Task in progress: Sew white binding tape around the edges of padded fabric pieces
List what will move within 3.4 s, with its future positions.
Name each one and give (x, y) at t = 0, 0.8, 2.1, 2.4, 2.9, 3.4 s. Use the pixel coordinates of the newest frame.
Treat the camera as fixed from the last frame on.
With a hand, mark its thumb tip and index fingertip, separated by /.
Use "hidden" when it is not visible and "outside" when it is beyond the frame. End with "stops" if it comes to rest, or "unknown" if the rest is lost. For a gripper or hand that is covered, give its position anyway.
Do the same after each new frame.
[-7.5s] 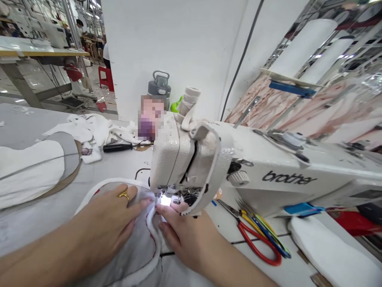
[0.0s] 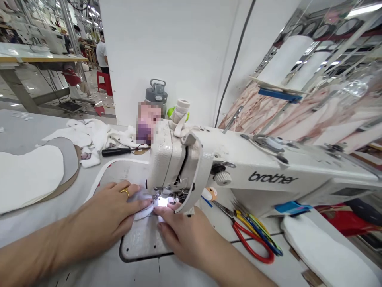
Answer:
gray padded fabric piece with white binding: (119, 193) (113, 214) (111, 229) (111, 228) (112, 218) (115, 207)
left hand: (133, 210)/(144, 210) (129, 212)/(143, 213) (142, 237)/(151, 217) (144, 238)/(150, 219) (140, 223)/(152, 221) (141, 218)/(150, 218)

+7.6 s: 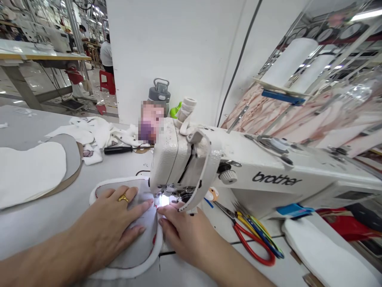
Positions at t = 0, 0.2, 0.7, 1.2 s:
gray padded fabric piece with white binding: (125, 227) (125, 224) (125, 221) (122, 218)
left hand: (139, 219)/(149, 207) (139, 214)/(148, 204) (139, 212)/(148, 201) (127, 225)/(144, 206)
right hand: (163, 218)/(158, 217) (163, 218)/(159, 216) (163, 220)/(159, 220) (161, 227)/(157, 228)

